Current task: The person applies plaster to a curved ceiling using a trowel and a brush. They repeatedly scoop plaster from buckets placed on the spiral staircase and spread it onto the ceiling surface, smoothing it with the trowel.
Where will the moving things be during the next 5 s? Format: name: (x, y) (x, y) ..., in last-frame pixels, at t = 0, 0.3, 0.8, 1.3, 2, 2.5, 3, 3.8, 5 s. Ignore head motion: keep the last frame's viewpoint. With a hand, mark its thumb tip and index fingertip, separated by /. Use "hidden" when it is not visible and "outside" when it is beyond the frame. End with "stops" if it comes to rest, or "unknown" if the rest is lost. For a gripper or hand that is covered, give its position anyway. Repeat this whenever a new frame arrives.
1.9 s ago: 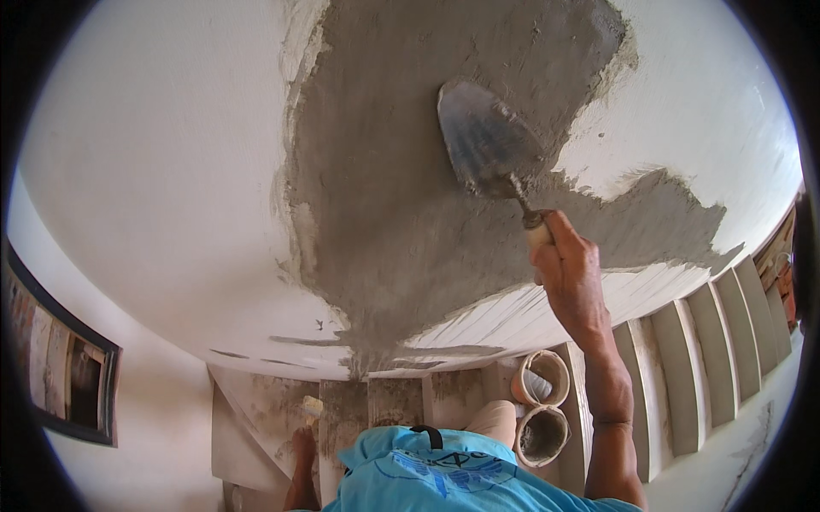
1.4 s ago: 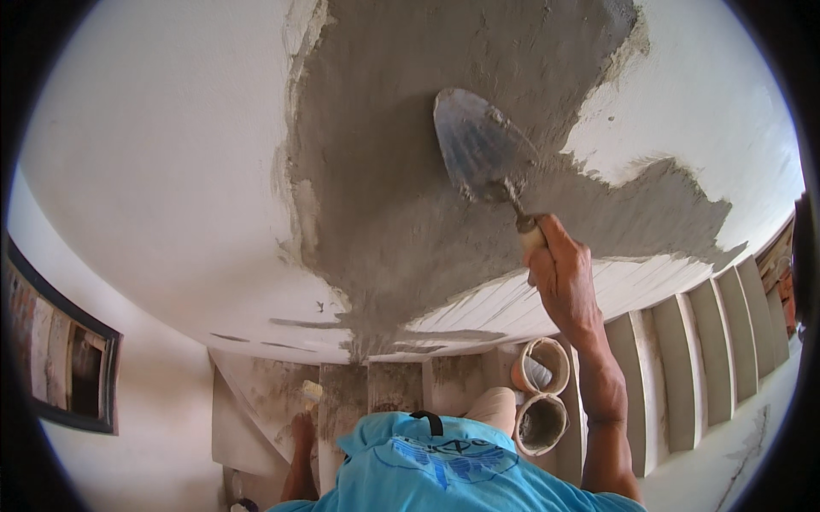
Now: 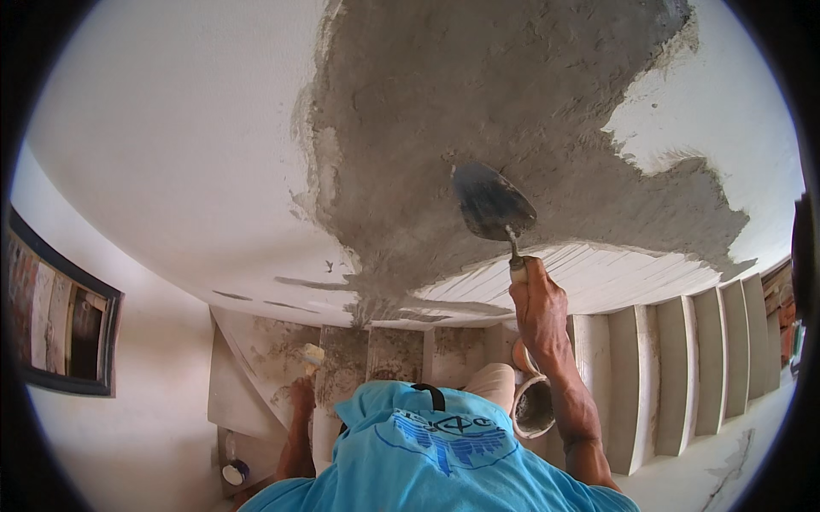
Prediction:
metal trowel with wooden handle: (501, 219) (504, 216) (517, 220) (520, 220) (478, 236) (482, 251) (492, 235) (488, 244) (457, 259)
paintbrush with wooden handle: (313, 360) (312, 353) (314, 351) (312, 354) (311, 366) (307, 377) stops
left hand: (307, 378)/(309, 385) (310, 373)/(309, 378) (309, 371)/(309, 379) (310, 375)/(309, 379) (308, 382)/(306, 389) (306, 394)/(304, 399) (299, 386)/(301, 393) stops
right hand: (514, 284)/(523, 269) (518, 281)/(526, 270) (523, 285)/(529, 271) (527, 281)/(531, 270) (497, 294)/(503, 282) (506, 302)/(507, 291) (512, 288)/(516, 282) (516, 296)/(517, 285) (485, 303)/(491, 290)

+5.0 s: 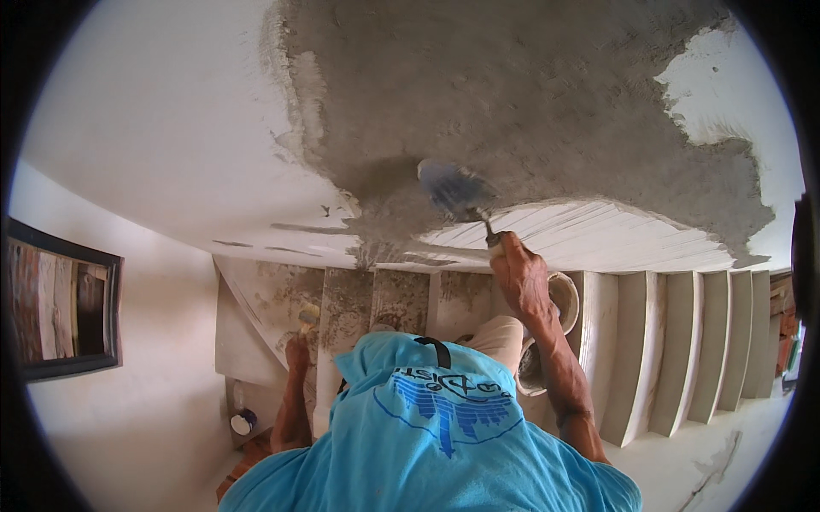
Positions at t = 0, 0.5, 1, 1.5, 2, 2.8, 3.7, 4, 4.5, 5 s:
metal trowel with wooden handle: (468, 204) (472, 236) (432, 248) (405, 266) (396, 269) (405, 272) (572, 367) (549, 387) (530, 374) (524, 365)
paintbrush with wooden handle: (306, 321) (307, 321) (307, 333) (306, 318) (314, 295) (314, 276) (354, 296) (332, 288) (320, 281) (324, 282)
left hand: (302, 335)/(304, 341) (304, 340)/(306, 344) (309, 348)/(307, 351) (309, 341)/(318, 348) (311, 330)/(311, 335) (305, 319)/(307, 324) (334, 300)/(324, 309) (315, 288)/(305, 298) stops
right hand: (496, 256)/(504, 241) (497, 278)/(502, 265) (458, 286)/(466, 271) (446, 289)/(449, 272) (436, 286)/(431, 268) (434, 294)/(435, 278) (559, 393)/(557, 393) (540, 411)/(537, 413) (523, 389)/(520, 393) (523, 374)/(524, 375)

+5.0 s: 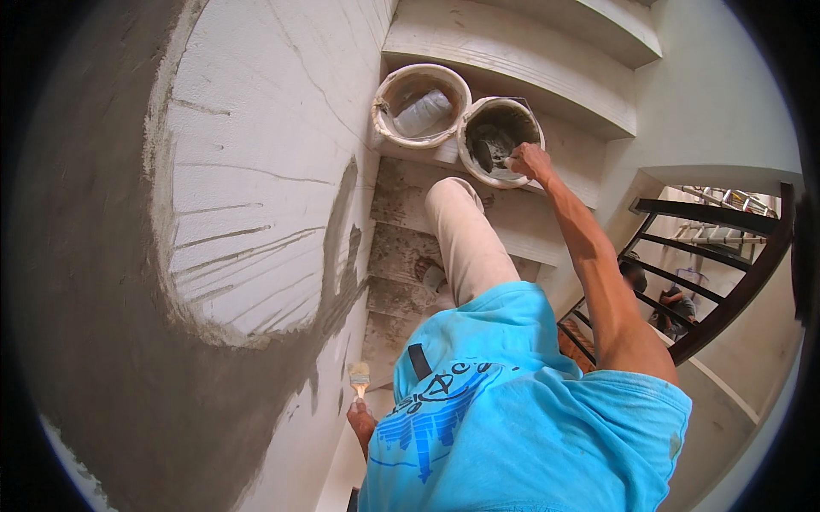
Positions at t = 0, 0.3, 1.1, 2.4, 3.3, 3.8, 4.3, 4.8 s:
metal trowel with wooden handle: (500, 156) (496, 157) (486, 177) (286, 383) (266, 388) (232, 395) (249, 372) (225, 373)
paintbrush with wooden handle: (359, 380) (364, 385) (371, 376) (417, 368) stops
left hand: (360, 397)/(370, 404) (364, 403)/(372, 408) (371, 393)/(381, 401) (426, 377)/(431, 377) (431, 371)/(436, 372) stops
right hand: (511, 164)/(513, 159) (505, 161)/(507, 154) (529, 202)/(514, 189) (344, 388)/(318, 377) (321, 399)/(304, 385) (281, 410)/(273, 386) (291, 366)/(272, 359) (279, 376)/(254, 364)

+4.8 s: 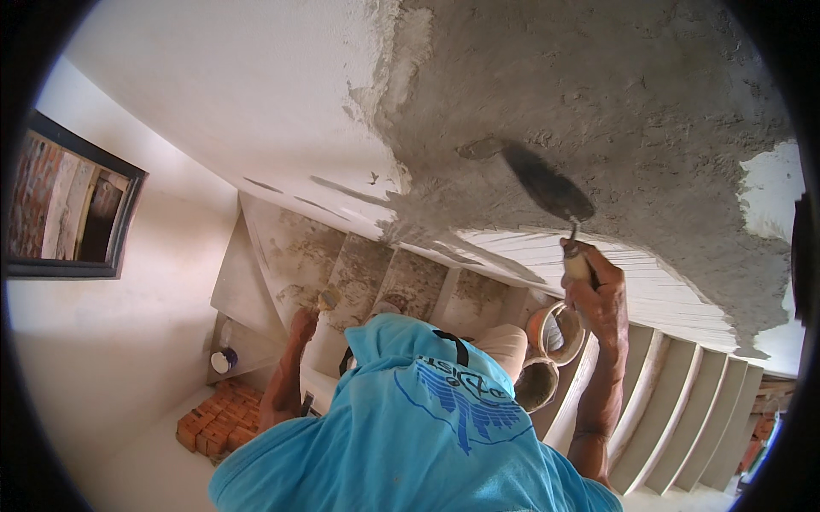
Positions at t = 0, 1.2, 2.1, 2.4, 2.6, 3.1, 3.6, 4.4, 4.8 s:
metal trowel with wooden handle: (560, 205) (598, 202) (573, 207) (629, 205) (568, 209) (597, 195) (602, 188) (565, 211) (577, 202)
right hand: (570, 284)/(564, 247) (607, 283)/(596, 245) (586, 286)/(584, 249) (618, 289)/(614, 245) (580, 289)/(575, 253) (603, 282)/(597, 239) (607, 276)/(602, 231) (572, 291)/(569, 252) (582, 278)/(578, 244)

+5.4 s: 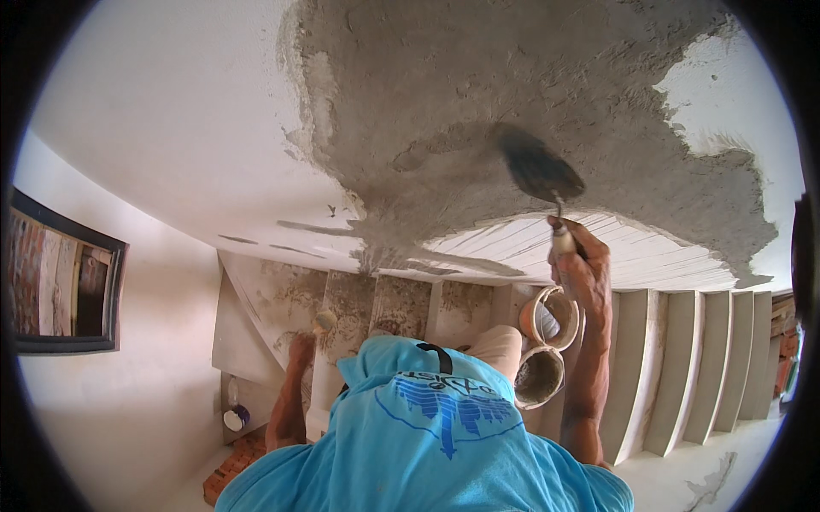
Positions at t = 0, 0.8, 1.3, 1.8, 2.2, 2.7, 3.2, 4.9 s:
metal trowel with wooden handle: (550, 187) (477, 207) (491, 184) (490, 183) (470, 186) (507, 187) (521, 187) (449, 209)
right hand: (559, 258)/(550, 225) (509, 272)/(495, 240) (512, 255)/(502, 221) (514, 256)/(505, 221) (506, 256)/(496, 220) (536, 258)/(522, 223) (546, 259)/(529, 225) (480, 267)/(469, 239)

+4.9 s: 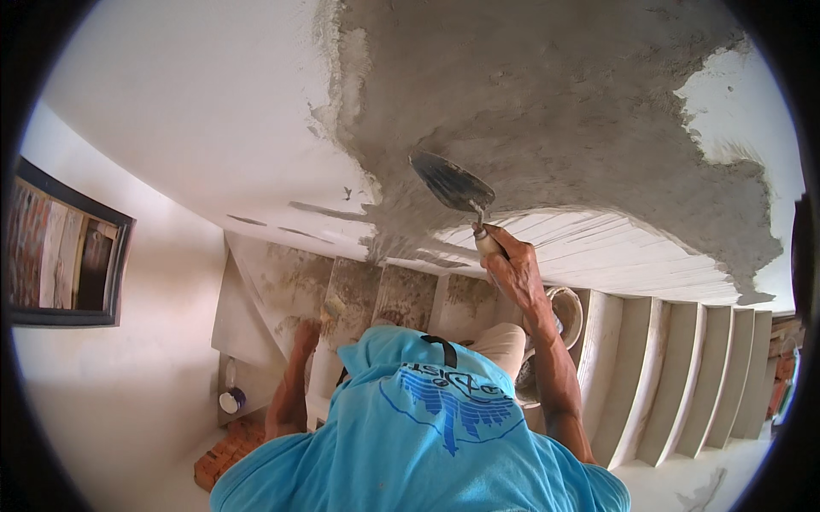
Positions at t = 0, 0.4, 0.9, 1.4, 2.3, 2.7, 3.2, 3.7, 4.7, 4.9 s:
metal trowel with wooden handle: (465, 198) (496, 181) (500, 188) (526, 187) (525, 180) (491, 183) (507, 180) (504, 188) (562, 184) (504, 186)
right hand: (492, 257)/(483, 229) (510, 247)/(506, 214) (514, 256)/(510, 225) (533, 250)/(526, 220) (532, 241)/(526, 215) (507, 249)/(501, 216) (521, 250)/(511, 215) (519, 255)/(507, 222) (553, 256)/(546, 221) (524, 253)/(517, 218)

